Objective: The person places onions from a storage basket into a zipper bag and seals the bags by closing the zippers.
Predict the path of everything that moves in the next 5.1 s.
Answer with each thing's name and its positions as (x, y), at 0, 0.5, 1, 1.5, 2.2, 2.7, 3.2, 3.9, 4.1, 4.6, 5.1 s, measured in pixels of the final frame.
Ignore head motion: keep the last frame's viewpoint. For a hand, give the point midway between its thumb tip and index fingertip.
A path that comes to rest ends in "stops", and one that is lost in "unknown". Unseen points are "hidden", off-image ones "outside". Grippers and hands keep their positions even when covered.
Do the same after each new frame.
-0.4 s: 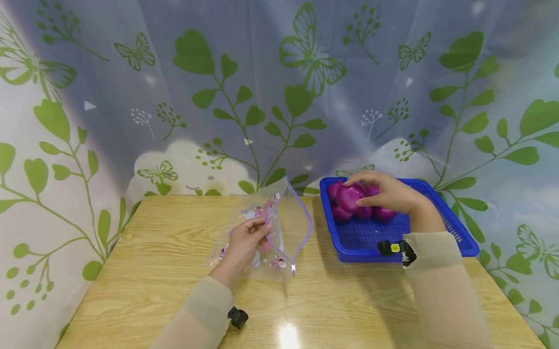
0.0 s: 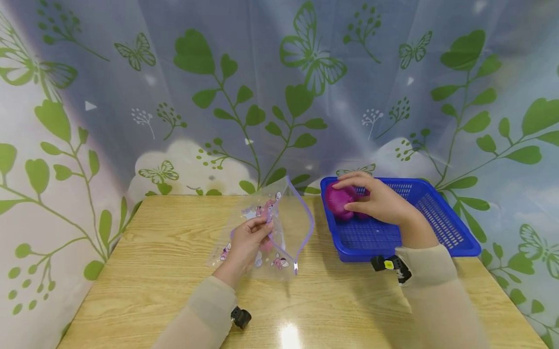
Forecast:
purple onion: (341, 199) (322, 198) (307, 204) (301, 205) (268, 249) stops
left hand: (273, 220) (274, 219) (276, 216) (277, 213) (276, 210) stops
right hand: (336, 198) (322, 199) (305, 205) (298, 206) (306, 194) (315, 192) (324, 189) (349, 173) (357, 172) (372, 168) (378, 173)

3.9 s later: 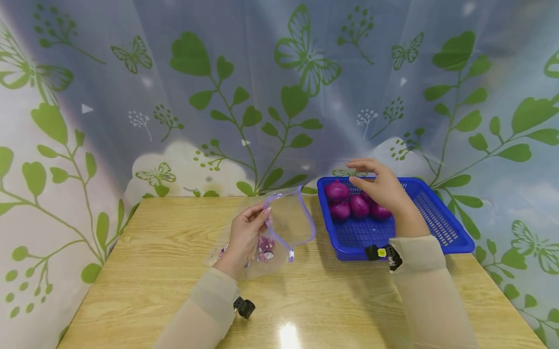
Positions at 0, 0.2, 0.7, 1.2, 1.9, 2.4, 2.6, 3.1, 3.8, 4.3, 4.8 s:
purple onion: (371, 195) (371, 195) (371, 195) (371, 195) (371, 195) (374, 193) (374, 192) (375, 190) (380, 172) (371, 171) (348, 180)
right hand: (345, 173) (352, 171) (368, 168) (374, 173) (371, 182) (368, 187) (367, 188) (368, 186) (374, 169) (364, 169) (342, 178)

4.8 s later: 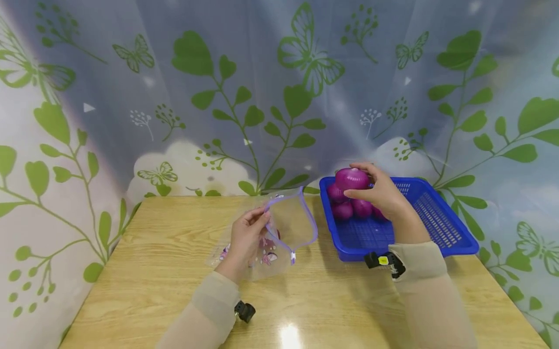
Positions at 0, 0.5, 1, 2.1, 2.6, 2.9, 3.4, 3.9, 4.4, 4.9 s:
purple onion: (352, 181) (333, 193) (321, 202) (292, 234) (281, 244) stops
right hand: (345, 178) (327, 192) (315, 202) (299, 214) (306, 209) (312, 206) (320, 200) (340, 183) (354, 179) (364, 179)

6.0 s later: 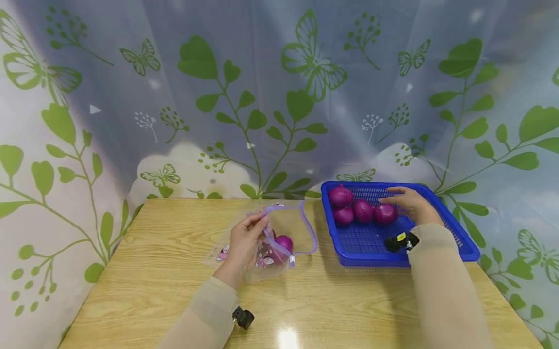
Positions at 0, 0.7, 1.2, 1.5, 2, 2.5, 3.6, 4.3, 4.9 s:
purple onion: (385, 213) (385, 213) (384, 212) (385, 212) (385, 212) (386, 210) (394, 191) (388, 187) (373, 188)
right hand: (378, 195) (379, 201) (380, 206) (378, 208) (378, 209) (379, 208) (385, 189) (380, 183) (367, 184)

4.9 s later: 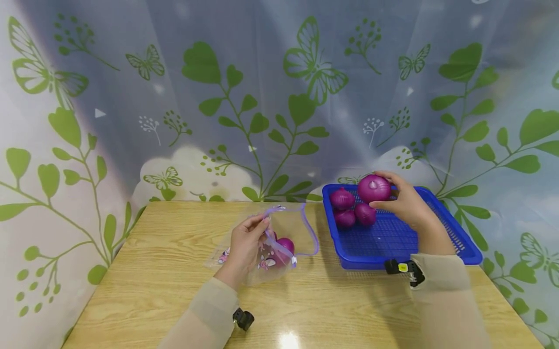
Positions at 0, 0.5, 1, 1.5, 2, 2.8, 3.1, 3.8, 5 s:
purple onion: (374, 190) (362, 194) (348, 199) (334, 207) (321, 214) (309, 223) (289, 225) (285, 227) (273, 228)
left hand: (270, 216) (271, 214) (272, 212) (273, 211) (274, 210) (275, 211) (275, 210) (273, 212) (271, 201)
right hand: (368, 187) (357, 191) (343, 197) (331, 205) (317, 212) (306, 219) (305, 215) (316, 212) (335, 213)

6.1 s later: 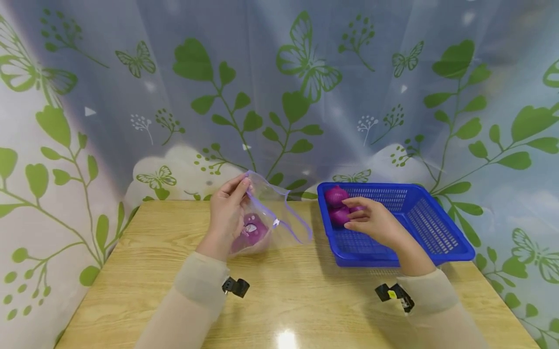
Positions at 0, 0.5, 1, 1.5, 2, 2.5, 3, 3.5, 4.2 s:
clear zipper bag with purple trim: (260, 217) (272, 226) (271, 231) (270, 229) (263, 222) stops
left hand: (250, 177) (266, 194) (271, 203) (270, 200) (256, 190) (259, 194) (259, 197) stops
right hand: (341, 212) (342, 211) (346, 209) (348, 209) (349, 209) (351, 209) (353, 202) (354, 190) (356, 185)

